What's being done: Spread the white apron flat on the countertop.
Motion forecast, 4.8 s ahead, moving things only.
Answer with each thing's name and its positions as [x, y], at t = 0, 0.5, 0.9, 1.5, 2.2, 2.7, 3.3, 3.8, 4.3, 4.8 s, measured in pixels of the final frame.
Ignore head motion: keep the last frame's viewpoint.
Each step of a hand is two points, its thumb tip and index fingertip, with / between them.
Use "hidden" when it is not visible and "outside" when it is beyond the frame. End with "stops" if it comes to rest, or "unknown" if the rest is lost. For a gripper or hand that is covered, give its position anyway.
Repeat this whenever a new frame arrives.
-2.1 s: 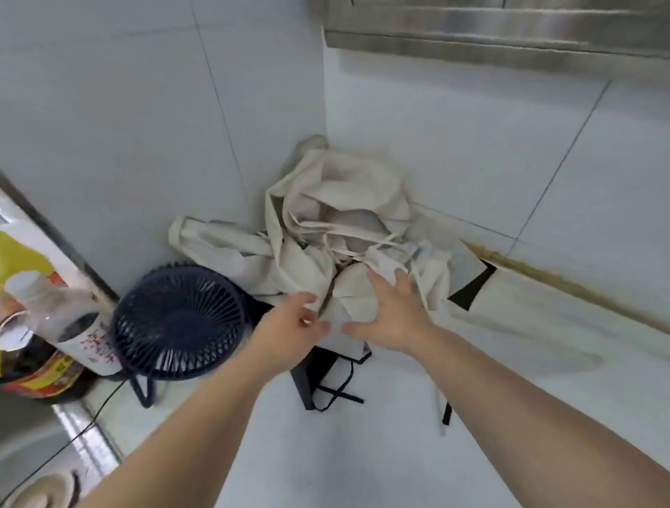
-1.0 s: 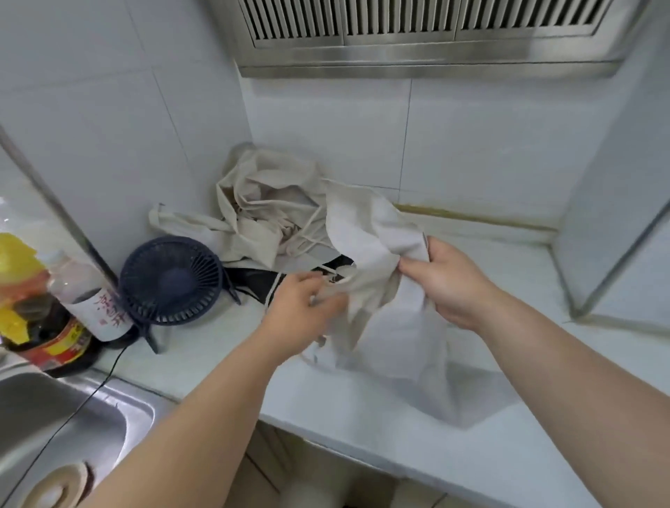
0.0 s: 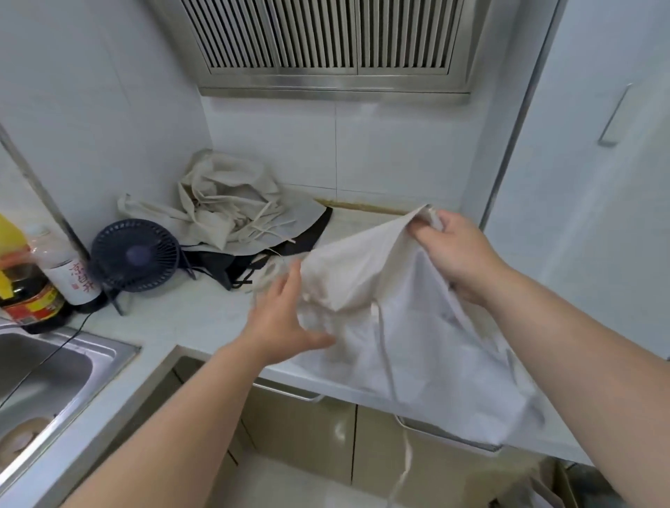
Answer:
white apron with utensil print: [403, 325] [468, 331] [470, 373] [466, 415] [410, 430] [350, 493] outside outside outside outside
left hand: [337, 338]/[300, 255] [336, 302]/[339, 314] [435, 254]/[425, 251] [414, 303]/[425, 297] [306, 421]/[305, 353] [252, 451]/[233, 484] outside outside [71, 466]/[108, 429] [64, 469]/[107, 424]
right hand: [406, 215]/[404, 234] [513, 207]/[507, 236] [426, 278]/[413, 251] [423, 329]/[415, 295] [394, 313]/[392, 332] [362, 407]/[371, 413] [278, 499]/[274, 500] [367, 469]/[362, 472] [369, 463]/[353, 479] outside/[302, 505]

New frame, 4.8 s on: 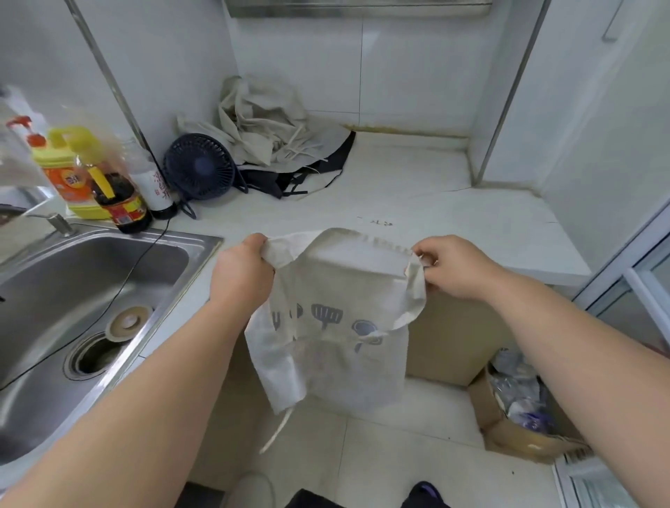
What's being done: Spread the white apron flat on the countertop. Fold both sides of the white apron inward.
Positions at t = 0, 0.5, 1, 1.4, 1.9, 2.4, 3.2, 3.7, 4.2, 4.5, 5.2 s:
white apron with utensil print: [335, 325] [323, 316] [341, 319] [376, 245] [409, 156] [396, 142] [382, 189] [383, 190] [381, 201] [376, 201] [384, 201]
left hand: [252, 256]/[264, 239] [235, 249]/[252, 227] [260, 248]/[278, 240] [330, 141]/[335, 132] [375, 56]/[370, 46] [373, 75]/[376, 69] [378, 182]/[371, 181] [365, 151]/[371, 145] [346, 192]/[345, 183] [335, 190]/[335, 193] [327, 204]/[327, 202]
right hand: [423, 268]/[408, 267] [376, 263]/[381, 262] [413, 227]/[394, 217] [418, 136]/[423, 122] [441, 76]/[457, 46] [427, 86]/[433, 77] [388, 179]/[395, 180] [398, 131]/[400, 128] [365, 188]/[375, 196] [363, 187]/[367, 189] [389, 179]/[392, 182]

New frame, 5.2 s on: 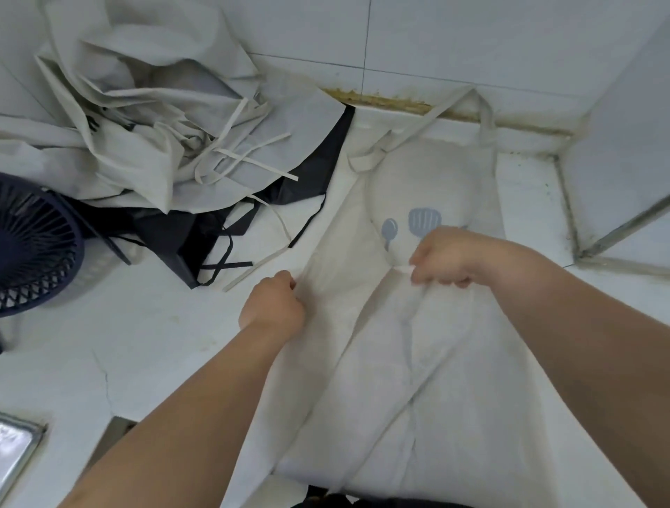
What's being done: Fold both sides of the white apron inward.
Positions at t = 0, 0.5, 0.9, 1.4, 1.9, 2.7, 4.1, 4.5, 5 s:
white apron with utensil print: [403, 319] [424, 329] [408, 336] [393, 375] [392, 405] [397, 395] [415, 399] [421, 428] [423, 409]
left hand: [289, 299]/[291, 284] [311, 316]/[302, 288] [248, 379]/[246, 370] [258, 428]/[265, 418] [290, 460]/[301, 455] [278, 424]/[271, 437] [308, 504]/outside [320, 493]/[317, 504] [370, 443]/[368, 433]
right hand: [418, 267]/[423, 268] [487, 276]/[498, 230] [363, 372]/[381, 399] [309, 421]/[336, 447] [316, 452]/[306, 464] [367, 439]/[392, 426] [401, 445]/[404, 425] [352, 475]/[368, 436] outside

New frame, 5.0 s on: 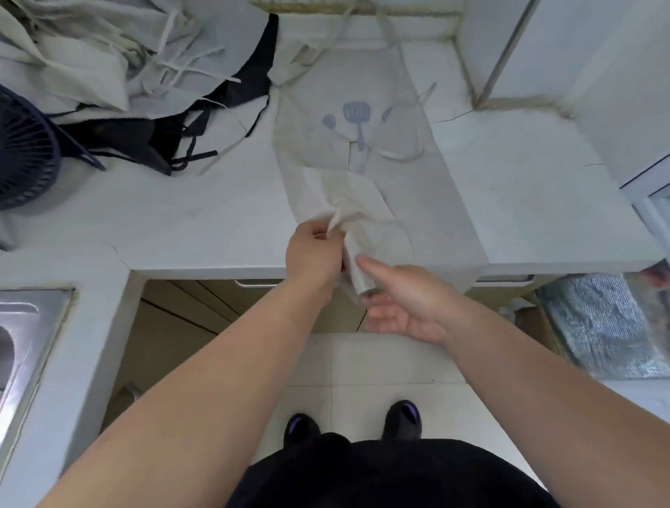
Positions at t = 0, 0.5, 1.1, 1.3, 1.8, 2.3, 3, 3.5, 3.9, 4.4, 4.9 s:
white apron with utensil print: [366, 178] [365, 185] [354, 195] [355, 192] [352, 194] [349, 181] [362, 175] [363, 162] [364, 165] [364, 160] [368, 158]
left hand: [338, 227]/[336, 228] [319, 257]/[319, 253] [284, 265]/[271, 270] [274, 245]/[276, 260] [270, 264]/[262, 259] [281, 213]/[280, 192] [344, 160]/[342, 141] [343, 118]/[338, 119] [338, 137]/[326, 125] [352, 129]/[358, 144] [369, 127]/[370, 131]
right hand: [354, 259]/[370, 270] [379, 301]/[395, 280] [333, 240]/[378, 216] [337, 244]/[359, 227] [344, 249]/[352, 221] [352, 198]/[370, 181] [379, 150]/[372, 118] [374, 130]/[380, 132] [374, 130]/[378, 125] [378, 120]/[392, 114] [384, 126]/[382, 125]

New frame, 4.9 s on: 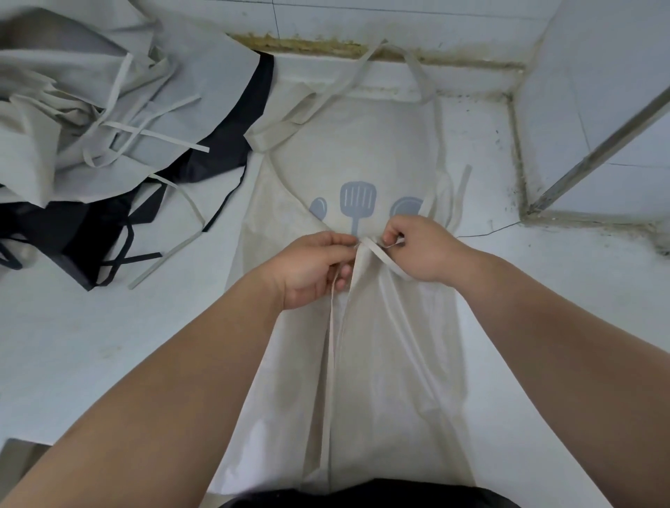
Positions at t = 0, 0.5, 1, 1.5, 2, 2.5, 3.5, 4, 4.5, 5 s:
white apron with utensil print: [356, 288] [337, 286] [348, 285] [355, 288] [362, 285] [360, 280] [345, 308] [349, 320] [347, 320] [344, 328]
left hand: [361, 251]/[366, 247] [212, 208]/[197, 160] [311, 262]/[307, 226] [349, 270]/[323, 248] [361, 251]/[342, 230] [369, 254]/[347, 235] [363, 384]/[338, 362] [363, 394]/[317, 377] [360, 409]/[331, 403] [345, 419]/[334, 376]
right hand: [386, 242]/[382, 242] [373, 239]/[387, 247] [425, 239]/[412, 243] [370, 253]/[373, 206] [395, 228]/[390, 226] [413, 217]/[417, 185] [443, 357]/[482, 334] [451, 419]/[492, 362] [433, 424]/[486, 367] [439, 446]/[478, 393]

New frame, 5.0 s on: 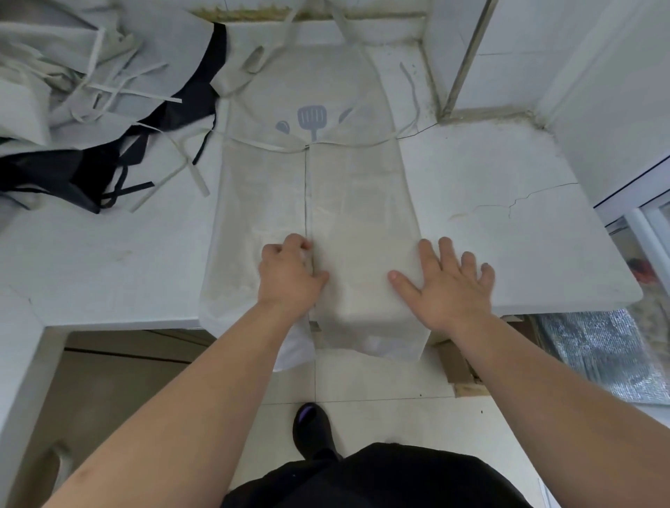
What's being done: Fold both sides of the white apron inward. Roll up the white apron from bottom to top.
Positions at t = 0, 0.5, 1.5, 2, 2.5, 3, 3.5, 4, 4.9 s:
white apron with utensil print: [312, 199] [312, 205] [318, 225] [315, 218] [307, 207] [316, 205] [313, 201] [296, 182] [299, 189]
left hand: [324, 269]/[311, 242] [339, 283]/[335, 256] [344, 316]/[326, 272] [301, 292]/[286, 278] [283, 290]/[273, 284] [311, 278]/[304, 285] [281, 281]/[262, 244] [248, 232]/[248, 204] [230, 249]/[224, 228]
right hand: [395, 270]/[422, 240] [435, 273]/[442, 249] [398, 326]/[399, 318] [388, 282]/[389, 275] [334, 293]/[349, 255] [334, 296]/[349, 256] [295, 269]/[300, 235] [278, 219]/[308, 193] [328, 230]/[340, 214]

